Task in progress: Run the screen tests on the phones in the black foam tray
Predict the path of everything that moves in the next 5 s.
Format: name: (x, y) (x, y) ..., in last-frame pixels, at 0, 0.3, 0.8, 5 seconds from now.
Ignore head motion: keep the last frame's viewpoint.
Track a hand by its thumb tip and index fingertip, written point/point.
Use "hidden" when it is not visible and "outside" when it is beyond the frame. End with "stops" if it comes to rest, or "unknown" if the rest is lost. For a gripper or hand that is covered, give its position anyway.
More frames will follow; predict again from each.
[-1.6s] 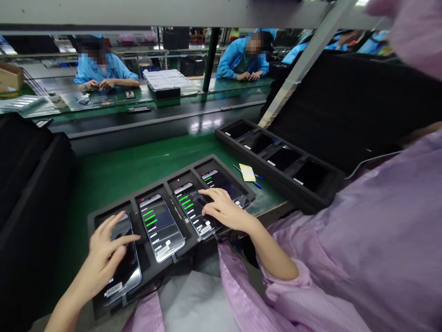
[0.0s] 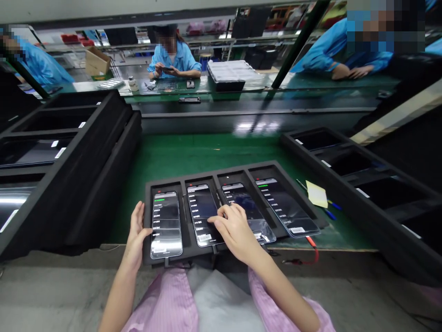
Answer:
left hand: (152, 226)/(140, 202) (155, 217)/(143, 196) (153, 224)/(142, 199) unknown
right hand: (217, 218)/(208, 224) (218, 220)/(208, 224) (218, 219)/(208, 222) (286, 241)/(262, 236)

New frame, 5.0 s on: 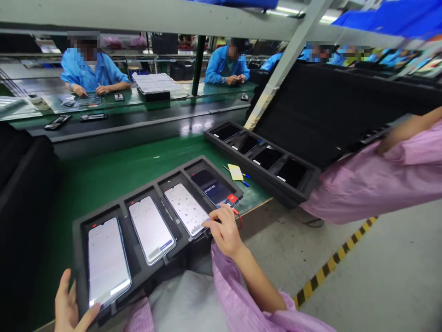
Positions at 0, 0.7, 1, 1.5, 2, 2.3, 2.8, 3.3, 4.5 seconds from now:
right hand: (214, 223)/(200, 226) (170, 250)/(165, 249) (145, 275)/(142, 270) (144, 264)/(140, 258) (122, 281)/(121, 261) (153, 237)/(150, 229) (183, 213)/(177, 209) (200, 210)/(194, 207) (169, 307)/(164, 298)

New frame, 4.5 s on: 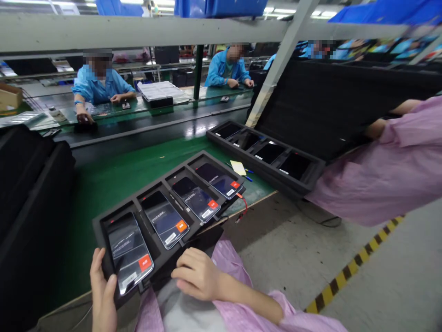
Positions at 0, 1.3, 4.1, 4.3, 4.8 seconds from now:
short black adapter cable: (141, 289) (155, 325) (221, 222) (222, 223) (265, 211)
short black adapter cable: (182, 244) (182, 244) (235, 221) (236, 221) (281, 208)
black charging cable: (221, 219) (221, 219) (222, 209) (223, 210) (266, 202)
left hand: (112, 271)/(99, 249) (125, 288)/(116, 266) (206, 214)/(216, 197) (206, 215)/(208, 201) (209, 211)/(221, 201)
right hand: (177, 282)/(173, 277) (161, 326)/(142, 311) (223, 222)/(210, 215) (222, 222)/(211, 216) (263, 205)/(252, 210)

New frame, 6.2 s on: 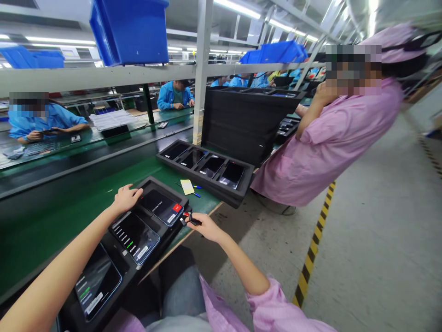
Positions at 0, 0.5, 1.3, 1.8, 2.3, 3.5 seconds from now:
short red adapter cable: (189, 219) (188, 217) (199, 212) (237, 207) (184, 250) (158, 261)
short black adapter cable: (195, 221) (192, 218) (200, 213) (242, 214) (185, 253) (156, 265)
short black adapter cable: (195, 221) (192, 218) (200, 213) (242, 214) (185, 253) (156, 265)
black charging cable: (189, 211) (188, 209) (192, 207) (196, 217) stops
right hand: (185, 224)/(183, 224) (182, 222)/(181, 222) (192, 206)/(188, 207) (227, 210)/(231, 198) (172, 253)/(166, 253) (146, 260)/(136, 267)

